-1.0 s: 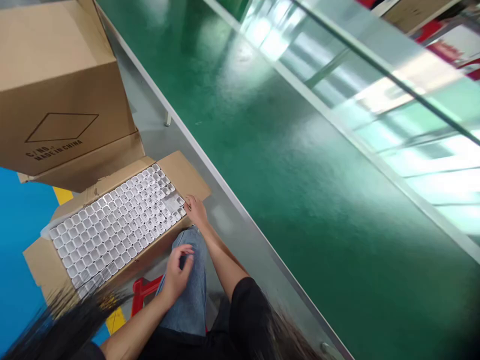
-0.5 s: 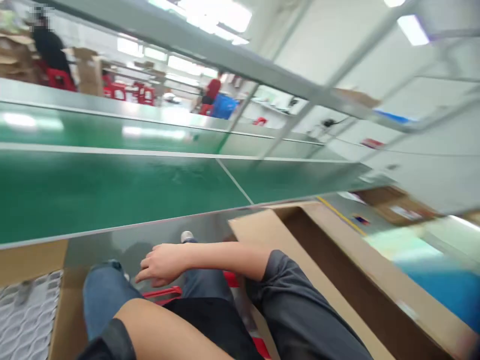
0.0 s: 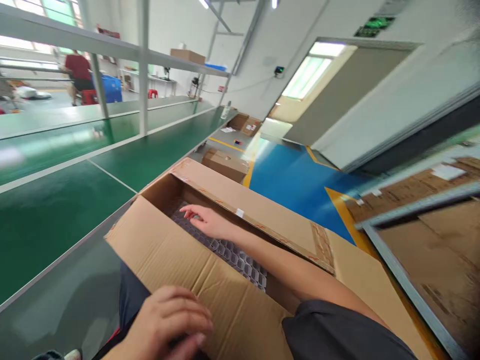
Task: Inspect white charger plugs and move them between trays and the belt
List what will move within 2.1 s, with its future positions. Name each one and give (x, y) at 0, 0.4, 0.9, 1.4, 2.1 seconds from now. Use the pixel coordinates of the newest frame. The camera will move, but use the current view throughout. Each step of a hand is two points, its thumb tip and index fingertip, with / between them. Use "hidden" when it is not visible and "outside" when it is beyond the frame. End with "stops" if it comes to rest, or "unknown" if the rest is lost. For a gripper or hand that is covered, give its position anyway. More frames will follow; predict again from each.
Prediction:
left hand: (200, 322)/(207, 306) (211, 283)/(213, 244) (203, 267)/(215, 244) (201, 271)/(210, 248) (204, 274)/(209, 245)
right hand: (193, 219)/(181, 211) (238, 249)/(221, 239) (238, 253)/(220, 250) (227, 253)/(214, 254) (230, 262)/(211, 256)

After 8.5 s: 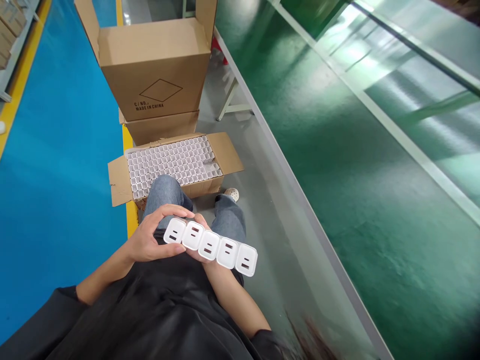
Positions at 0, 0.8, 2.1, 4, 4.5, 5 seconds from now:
row of white charger plugs: (210, 245) (203, 244) (204, 248) (207, 245) (205, 243) (192, 208)
left hand: (183, 249)/(185, 216) (178, 219)/(178, 216) (177, 239)/(184, 217) (196, 260)/(203, 262) (195, 252)/(204, 236) (190, 213)/(188, 195)

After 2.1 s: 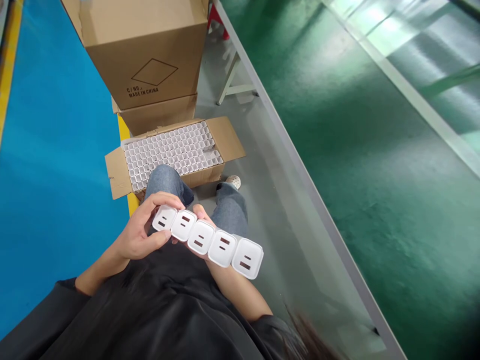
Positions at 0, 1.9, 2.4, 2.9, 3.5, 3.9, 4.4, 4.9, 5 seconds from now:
row of white charger plugs: (203, 238) (205, 235) (203, 233) (190, 198) (191, 162) (190, 162) (213, 149) stops
left hand: (172, 230)/(179, 207) (194, 250)/(200, 252) (193, 242)/(201, 226) (188, 203)/(186, 185) (187, 166)/(184, 157) (187, 166)/(184, 154) (185, 164)/(181, 156) stops

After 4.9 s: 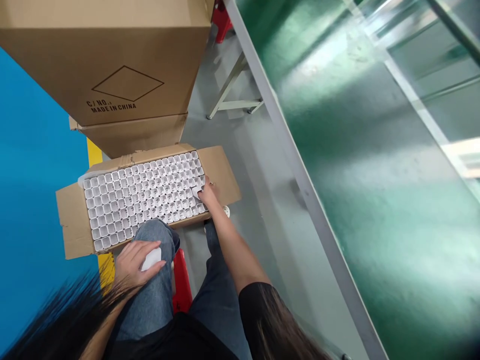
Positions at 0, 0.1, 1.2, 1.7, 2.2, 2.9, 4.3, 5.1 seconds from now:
pair of white charger plugs: (151, 259) (151, 259) (161, 245) (179, 243) (181, 242) (205, 197) stops
left hand: (162, 257)/(159, 244) (161, 256)/(159, 244) (170, 241)/(167, 227) (170, 212)/(181, 218) (176, 213)/(185, 220) (181, 216)/(186, 216) (186, 219)/(189, 219) (187, 220)/(191, 221)
right hand: (202, 192)/(205, 178) (202, 192)/(206, 178) (195, 211)/(194, 200) (186, 251)/(187, 234) (188, 244)/(181, 242) (204, 197)/(203, 196) (207, 201)/(205, 193) (209, 205)/(205, 200)

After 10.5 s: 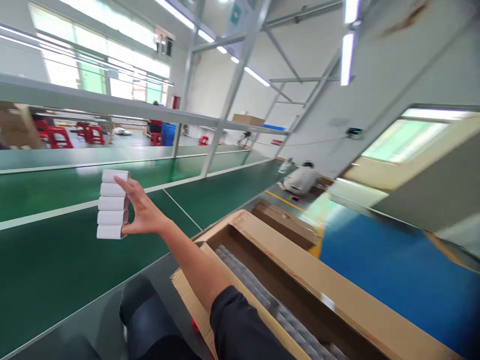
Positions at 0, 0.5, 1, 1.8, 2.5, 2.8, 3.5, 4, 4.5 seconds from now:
row of white charger plugs: (113, 204) (89, 211) (90, 223) stops
right hand: (116, 228)/(110, 180) (98, 206)/(86, 195) (88, 214)/(75, 211) (94, 212)/(75, 212) (95, 213)/(77, 214) (94, 213)/(76, 214) stops

